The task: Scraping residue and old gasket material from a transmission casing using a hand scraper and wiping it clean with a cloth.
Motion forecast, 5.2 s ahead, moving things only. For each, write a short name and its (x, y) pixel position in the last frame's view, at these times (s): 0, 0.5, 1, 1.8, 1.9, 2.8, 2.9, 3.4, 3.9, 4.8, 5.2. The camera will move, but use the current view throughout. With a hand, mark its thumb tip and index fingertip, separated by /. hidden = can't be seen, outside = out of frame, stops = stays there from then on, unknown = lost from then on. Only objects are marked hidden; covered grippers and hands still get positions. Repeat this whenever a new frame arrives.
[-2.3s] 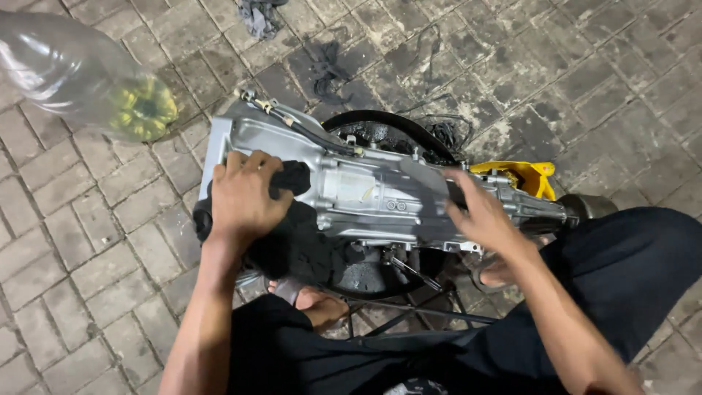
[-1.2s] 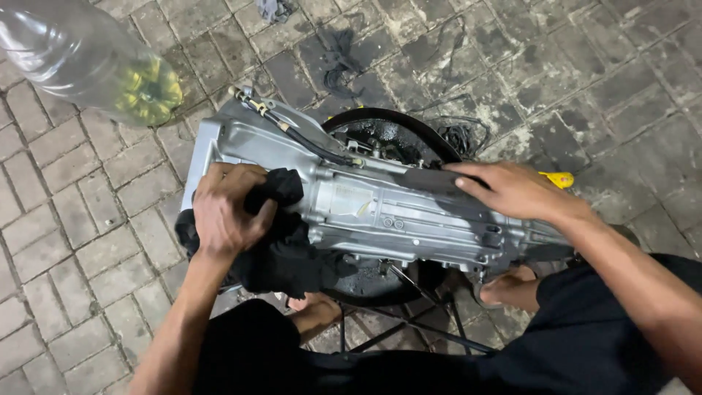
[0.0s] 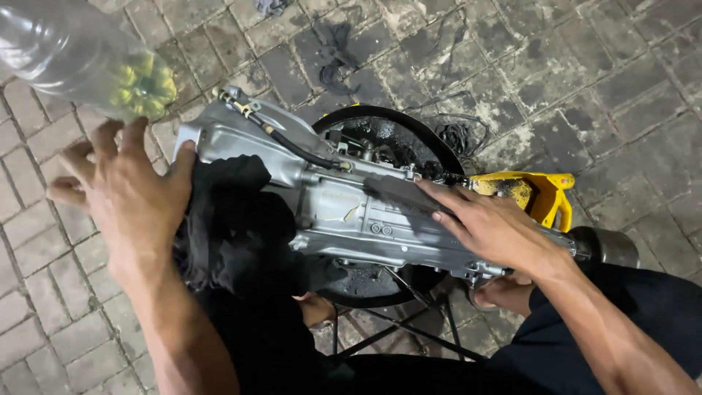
dark wire brush: (419, 194) (433, 208) (440, 212) (442, 209) (444, 208) (437, 213) (437, 213) (407, 200) (388, 172) (398, 174) (394, 177)
black hose with metal fittings: (276, 136) (275, 132) (277, 135) (278, 135) (279, 135) (282, 141) (280, 143) (285, 121) (271, 135) (280, 133) (277, 126)
left hand: (195, 146)/(141, 119) (338, 168)/(341, 159) (344, 165)/(346, 168) (340, 166)/(338, 163) (341, 165)/(339, 164) (286, 157)/(291, 140) (289, 159)/(295, 137) (296, 140)/(308, 134) (311, 165)/(313, 154) (324, 164)/(323, 161) (328, 164)/(325, 155)
right hand: (437, 218)/(420, 180) (449, 226)/(430, 190) (454, 232)/(434, 199) (455, 228)/(439, 198) (459, 227)/(441, 198) (450, 233)/(435, 203) (451, 231)/(434, 202) (418, 224)/(401, 188) (397, 189)/(380, 160) (408, 195)/(392, 165) (404, 198)/(390, 167)

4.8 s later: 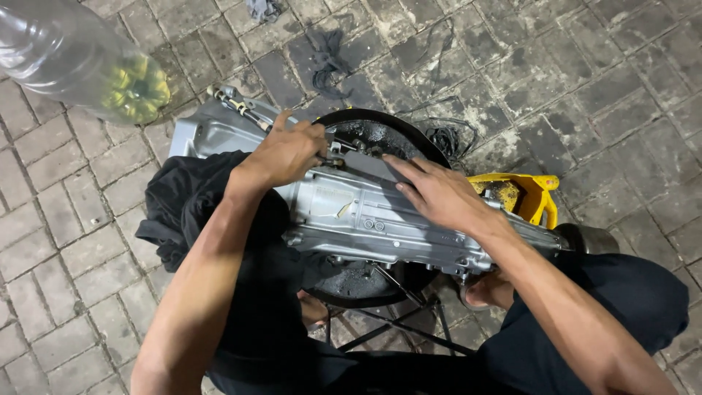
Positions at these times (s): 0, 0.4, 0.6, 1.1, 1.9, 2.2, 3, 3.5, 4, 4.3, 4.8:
dark wire brush: (389, 170) (386, 173) (383, 173) (384, 172) (367, 173) (359, 176) (412, 162) (443, 157) (459, 168) (439, 169) (376, 163)
black cloth: (197, 208) (197, 208) (197, 208) (197, 208) (197, 208) (197, 208) (197, 208) (197, 208) (197, 208) (234, 210) (238, 215)
black hose with metal fittings: (274, 133) (271, 126) (276, 126) (298, 131) (297, 129) (283, 130) (275, 128) (267, 140) stops
left hand: (318, 163)/(316, 160) (321, 162)/(319, 153) (315, 162)/(315, 141) (311, 154)/(310, 147) (300, 151)/(298, 148) (289, 146)/(292, 146) (318, 155)/(310, 153) (340, 164)/(336, 158) (309, 220)/(303, 227) (244, 219)/(211, 184) (246, 202)/(219, 188)
right hand: (399, 190)/(384, 162) (396, 193)/(381, 164) (395, 195)/(379, 164) (393, 194)/(380, 165) (383, 184)/(361, 163) (374, 188)/(353, 168) (419, 172)/(412, 155) (457, 171)/(436, 151) (466, 177)/(477, 166) (449, 181)/(436, 152) (393, 176)/(374, 150)

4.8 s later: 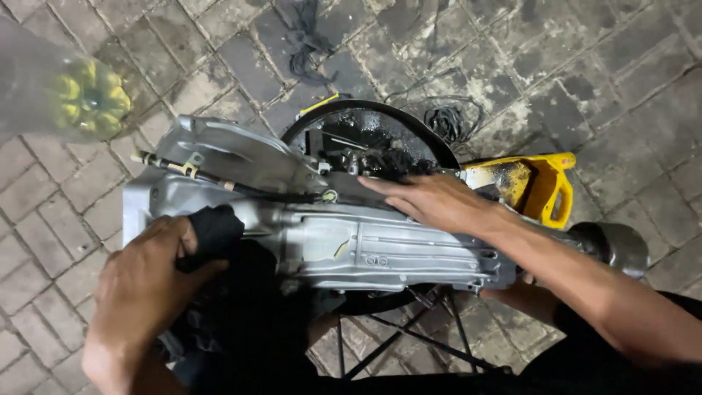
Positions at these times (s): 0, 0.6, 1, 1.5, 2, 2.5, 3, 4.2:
dark wire brush: (367, 191) (401, 190) (422, 196) (469, 201) (459, 209) (443, 201) (421, 211) (505, 218)
left hand: (221, 263)/(186, 253) (223, 260)/(194, 243) (222, 257)/(195, 242) (223, 254)/(179, 258) (223, 255)/(186, 256) (219, 249)/(182, 255) (215, 252)/(179, 256) (206, 245)/(170, 249)
right hand: (389, 206)/(364, 175) (414, 199)/(385, 177) (434, 204)/(404, 181) (472, 218)/(447, 188) (472, 223)/(447, 195) (457, 218)/(433, 189) (440, 220)/(414, 191) (508, 229)/(482, 199)

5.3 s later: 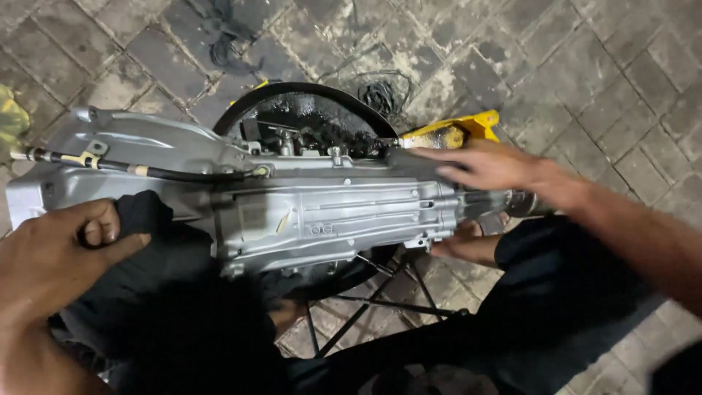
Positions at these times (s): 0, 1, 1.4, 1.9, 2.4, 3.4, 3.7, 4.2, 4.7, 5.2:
dark wire brush: (430, 162) (466, 175) (431, 172) (471, 170) (445, 170) (442, 159) (443, 152) (428, 170) (453, 164) (433, 172)
black cloth: (154, 280) (146, 262) (139, 266) (139, 270) (137, 268) (148, 266) (142, 261) (134, 261) (137, 263) (140, 264)
left hand: (144, 241)/(100, 251) (136, 232)/(89, 243) (133, 235)/(87, 247) (131, 236)/(80, 248) (129, 235)/(81, 243) (136, 233)/(92, 247) (133, 240)/(84, 254) (127, 242)/(83, 256) unknown
right hand: (432, 180)/(406, 155) (476, 183)/(448, 159) (454, 182)/(421, 163) (479, 180)/(448, 165) (467, 180)/(438, 157) (433, 160)/(461, 160) (444, 159)/(452, 155) (433, 170)/(444, 170) (448, 165)/(463, 169) (437, 171)/(473, 187)

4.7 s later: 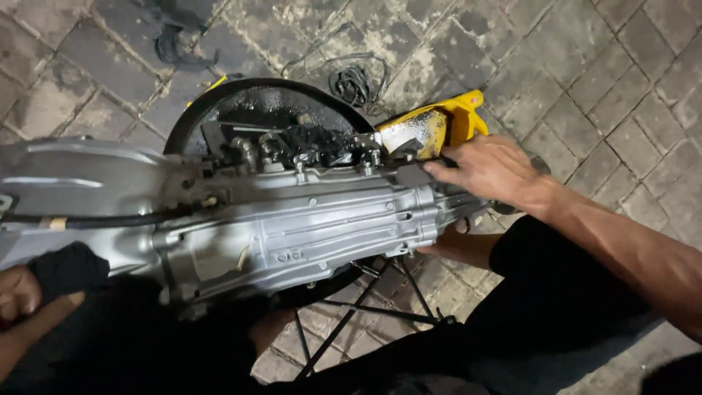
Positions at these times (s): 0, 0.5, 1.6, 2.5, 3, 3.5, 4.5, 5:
dark wire brush: (430, 171) (409, 182) (399, 179) (406, 180) (439, 173) stops
black cloth: (89, 313) (92, 316) (96, 317) (91, 326) (102, 319) (94, 320) hidden hidden
right hand: (424, 175)/(442, 174) (413, 180)/(453, 196) (395, 170)/(434, 198) (412, 172)/(455, 181) (432, 164)/(463, 172) (439, 171)/(471, 188) (458, 194)/(436, 165) (450, 181)/(429, 157)

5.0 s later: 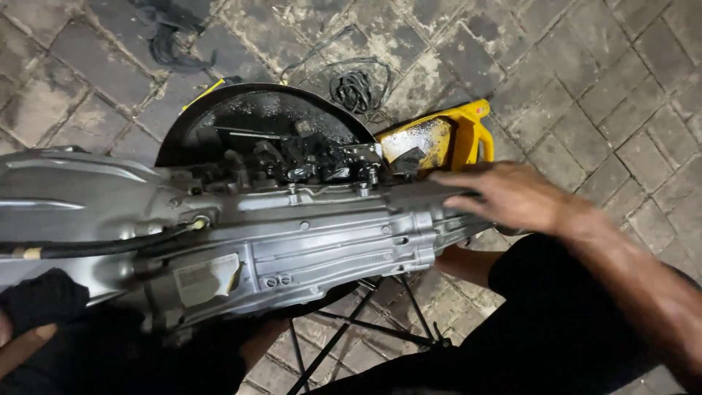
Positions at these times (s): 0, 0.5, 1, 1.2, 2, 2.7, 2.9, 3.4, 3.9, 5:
dark wire brush: (439, 194) (415, 196) (448, 193) (423, 196) (445, 199) (436, 241) (425, 234) (410, 198) (402, 196) (451, 172)
black cloth: hidden (74, 338) (71, 351) (73, 350) (86, 342) (78, 354) (76, 365) (79, 371) (77, 373) (64, 385)
right hand: (449, 206)/(428, 176) (434, 210)/(416, 178) (453, 210)/(439, 178) (432, 213)/(423, 180) (444, 218)/(424, 183) (456, 270)/(442, 227) (444, 253)/(419, 217) (424, 231)/(410, 186) (411, 222)/(402, 178) (452, 199)/(456, 157)

